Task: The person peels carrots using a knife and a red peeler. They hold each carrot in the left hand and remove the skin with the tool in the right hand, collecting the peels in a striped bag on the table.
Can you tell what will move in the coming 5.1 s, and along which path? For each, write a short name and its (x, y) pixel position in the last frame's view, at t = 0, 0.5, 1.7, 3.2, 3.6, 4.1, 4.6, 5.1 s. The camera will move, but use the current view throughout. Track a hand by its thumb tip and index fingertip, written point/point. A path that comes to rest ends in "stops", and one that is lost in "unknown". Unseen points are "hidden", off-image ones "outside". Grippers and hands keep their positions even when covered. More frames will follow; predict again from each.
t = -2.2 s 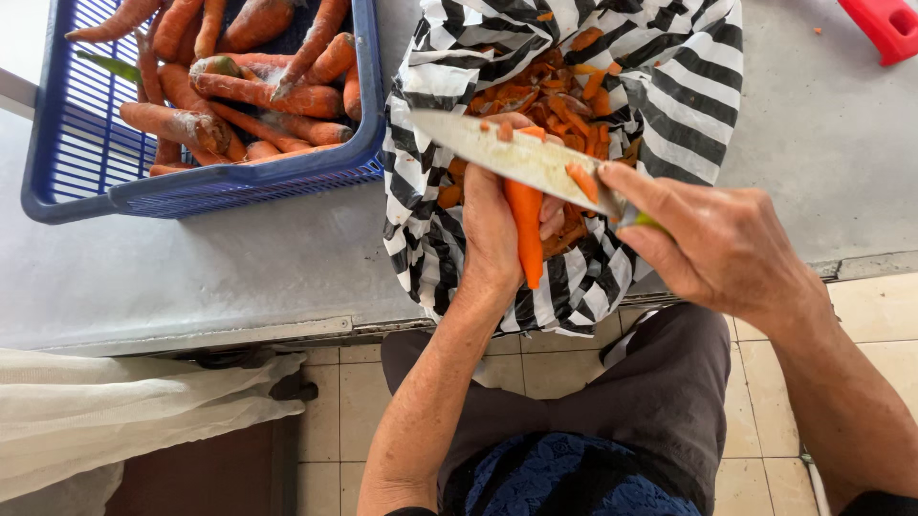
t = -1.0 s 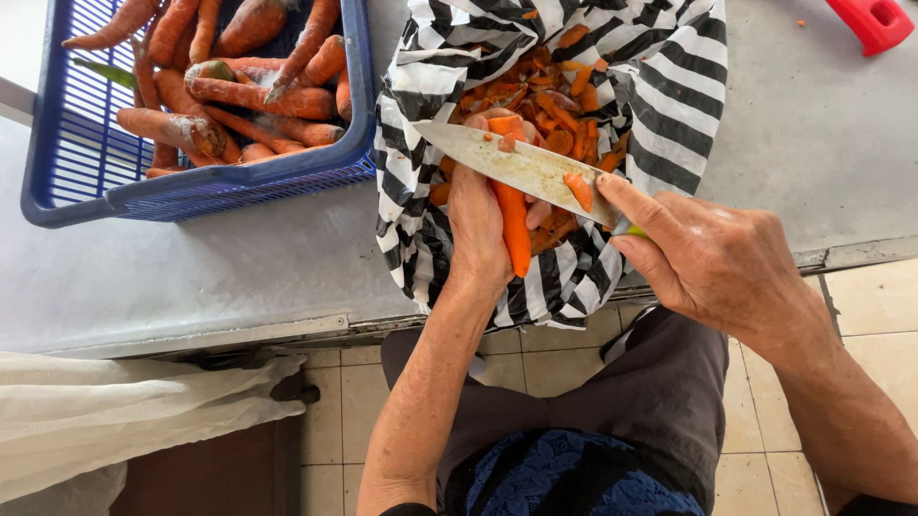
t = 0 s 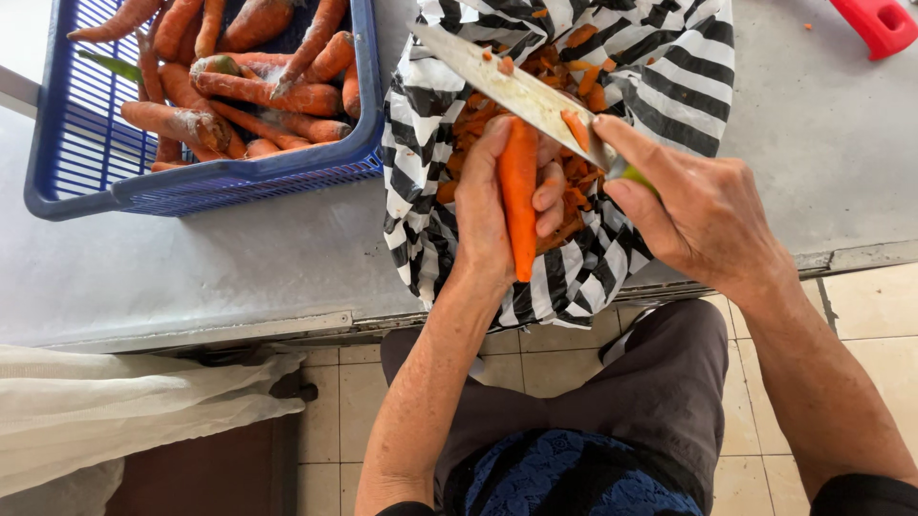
peeled orange carrot: (519, 195) (502, 188) (543, 184) (520, 117) (496, 102) (510, 107) (503, 103) (508, 113)
large kitchen knife with green handle: (539, 105) (562, 245) (544, 139) (503, 123) (505, 136) (506, 109) (513, 111) (500, 106)
left hand: (497, 121)/(535, 138) (474, 124)/(520, 126) (515, 121)/(562, 123) (489, 41)/(539, 58) (461, 22)/(501, 49) (470, 40)/(514, 56) (459, 46)/(484, 33) (465, 36)/(501, 43)
right hand: (615, 187)/(608, 130) (638, 299)/(622, 240) (606, 209)/(607, 153) (583, 181)/(575, 101) (592, 181)/(578, 109) (583, 165)/(575, 87) (592, 165)/(579, 94) (577, 163)/(570, 88)

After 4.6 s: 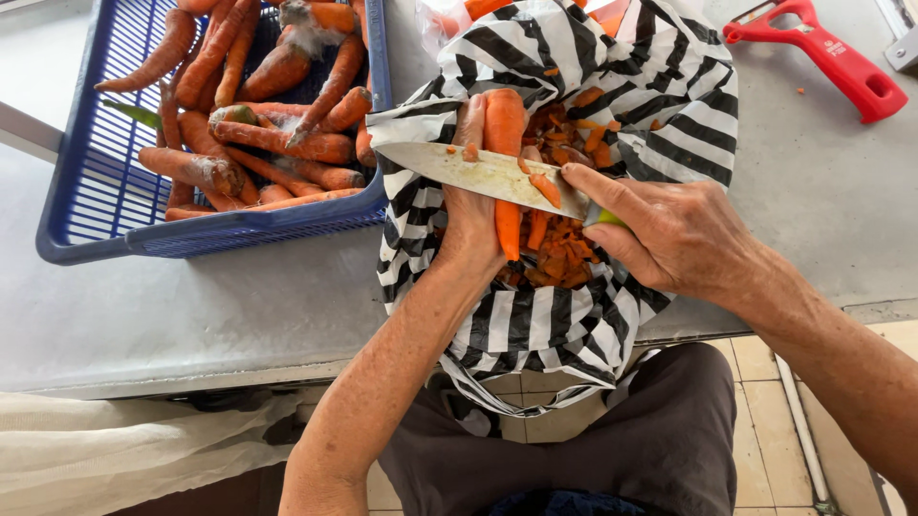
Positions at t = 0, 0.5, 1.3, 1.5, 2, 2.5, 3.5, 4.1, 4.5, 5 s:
peeled orange carrot: (505, 169) (509, 177) (540, 199) (519, 186) (496, 171) (518, 186) (505, 178) (534, 189) (545, 193) (580, 209)
large kitchen knife with green handle: (514, 179) (502, 175) (510, 133) (512, 127) (523, 171) (513, 160) (525, 155) (512, 133) (517, 123) (598, 87)
left hand: (464, 120)/(487, 108) (470, 111)/(503, 115) (501, 140)/(547, 149) (498, 120)/(540, 122) (451, 107)/(499, 113) (490, 126)/(533, 135) (478, 106)/(530, 120) (514, 121)/(555, 140) (518, 126)/(547, 124) (549, 140)/(567, 140)
right hand: (589, 230)/(575, 166) (574, 228)/(566, 161) (572, 199)/(575, 130) (587, 194)/(586, 132) (596, 223)/(589, 163) (580, 219)/(582, 155) (596, 214)/(589, 151) (582, 206)/(580, 139) (591, 201)/(581, 136) (620, 119)/(591, 80)

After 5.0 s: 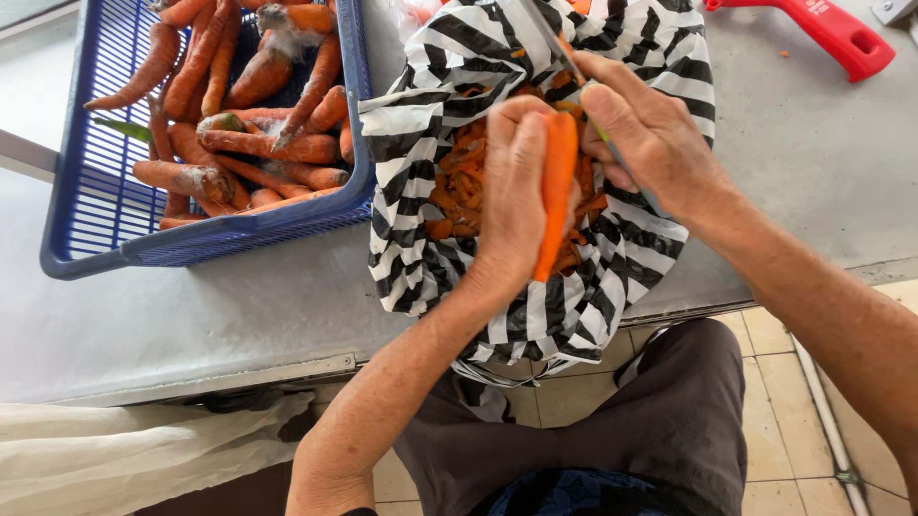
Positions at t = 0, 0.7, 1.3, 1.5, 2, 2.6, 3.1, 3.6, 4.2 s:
peeled orange carrot: (558, 189) (452, 144) (495, 161) (508, 166) (515, 175) (522, 171) (515, 171) (487, 162) (511, 173)
large kitchen knife with green handle: (568, 64) (477, 179) (466, 174) (465, 162) (474, 145) (472, 123) (483, 115) (492, 111) (542, 81)
left hand: (522, 121)/(542, 121) (411, 86)/(451, 77) (452, 103)/(501, 98) (465, 105)/(513, 96) (476, 111)/(524, 102) (492, 100)/(527, 108) (495, 99)/(534, 128) (454, 92)/(516, 101) (488, 97)/(512, 105)
right hand: (591, 95)/(564, 59) (558, 228)/(539, 170) (541, 227)/(532, 164) (543, 220)/(533, 153) (546, 207)/(541, 135) (544, 192)/(545, 116) (555, 185)/(558, 111) (575, 182)/(565, 115) (595, 148)/(580, 88)

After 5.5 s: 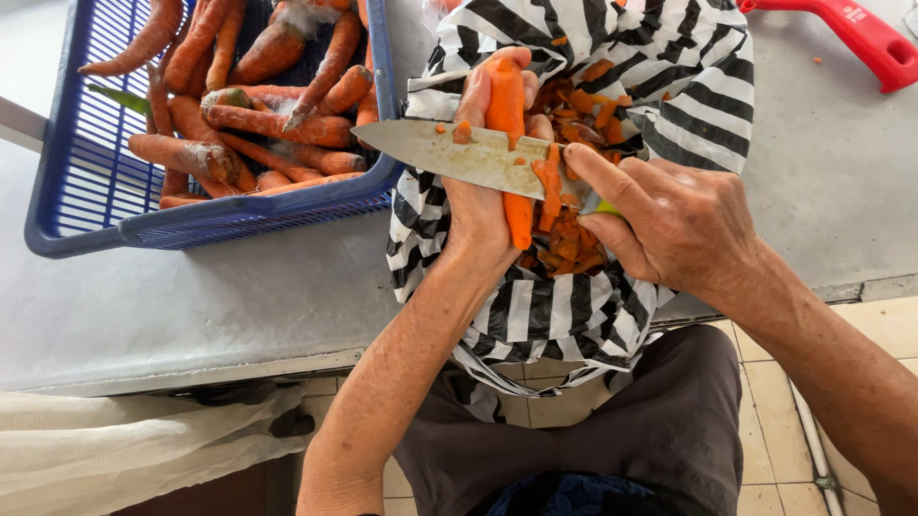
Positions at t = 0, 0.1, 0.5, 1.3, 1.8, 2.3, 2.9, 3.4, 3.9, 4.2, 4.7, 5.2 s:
peeled orange carrot: (511, 146) (532, 163) (505, 146) (537, 166) (522, 158) (530, 161) (552, 167) (526, 155) (525, 164) (526, 165) (537, 167) (505, 155)
large kitchen knife with green handle: (502, 162) (507, 140) (509, 166) (502, 141) (515, 132) (508, 132) (520, 113) (581, 106) (524, 117) (531, 115) (604, 96) (607, 107)
left hand: (469, 84)/(516, 65) (499, 83)/(542, 69) (463, 77)/(510, 55) (499, 100)/(536, 103) (483, 76)/(517, 69) (489, 85)/(519, 90) (527, 98)/(551, 103) (509, 69)/(547, 91) (493, 90)/(542, 97) (500, 89)/(543, 89) (527, 88)/(552, 110) (487, 84)/(523, 95)
right hand: (583, 214)/(581, 153) (588, 203)/(586, 140) (590, 220)/(587, 153) (582, 206)/(588, 135) (595, 198)/(595, 128) (586, 200)/(593, 127) (586, 193)/(597, 113) (646, 171)/(617, 110) (588, 189)/(595, 113) (604, 188)/(599, 116) (657, 147)/(630, 82) (657, 170)/(626, 110)

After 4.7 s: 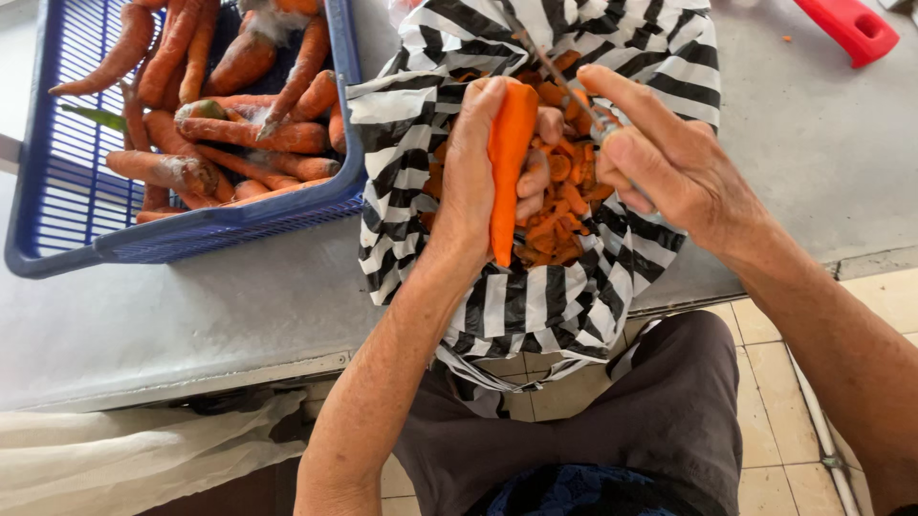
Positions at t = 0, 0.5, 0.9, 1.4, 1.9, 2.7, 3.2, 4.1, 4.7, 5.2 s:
peeled orange carrot: (508, 166) (476, 156) (466, 152) (484, 161) (448, 144) (474, 154) (507, 174) (463, 154) (492, 162) (519, 172)
large kitchen knife with green handle: (568, 92) (573, 103) (483, 171) (525, 93) (477, 206) (474, 181) (459, 170) (483, 194) (467, 182) (466, 158)
left hand: (490, 88)/(519, 109) (452, 86)/(488, 95) (430, 85)/(461, 84) (452, 92)/(494, 89) (409, 79)/(449, 61) (436, 90)/(470, 80) (468, 102)/(509, 93) (425, 91)/(466, 86) (442, 104)/(486, 90) (477, 106)/(512, 108)
right hand: (623, 140)/(594, 76) (626, 163)/(593, 104) (568, 223)/(551, 163) (590, 172)/(580, 104) (558, 245)/(535, 187) (551, 229)/(533, 166) (540, 221)/(532, 150) (563, 239)/(545, 176) (549, 233)/(538, 164) (546, 222)/(548, 141)

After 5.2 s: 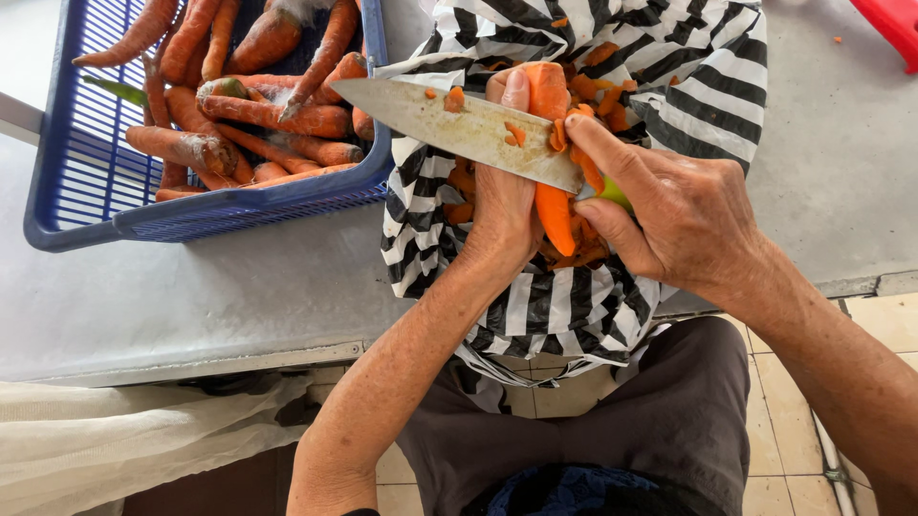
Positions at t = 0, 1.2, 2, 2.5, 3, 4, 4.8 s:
peeled orange carrot: (549, 156) (510, 138) (498, 129) (518, 139) (499, 133) (529, 146) (475, 128)
large kitchen knife with green handle: (499, 138) (508, 147) (518, 150) (517, 130) (519, 153) (488, 89) (474, 161)
left hand: (511, 85)/(546, 89) (464, 76)/(503, 65) (454, 67)/(482, 40) (469, 74)/(514, 67) (451, 70)/(484, 51) (488, 87)/(516, 76) (431, 57)/(473, 34)
right hand: (578, 209)/(587, 123) (583, 205)/(583, 132) (596, 206)/(588, 139) (587, 192)/(590, 117) (599, 208)/(591, 140) (572, 166)/(568, 83) (567, 208)/(550, 134)

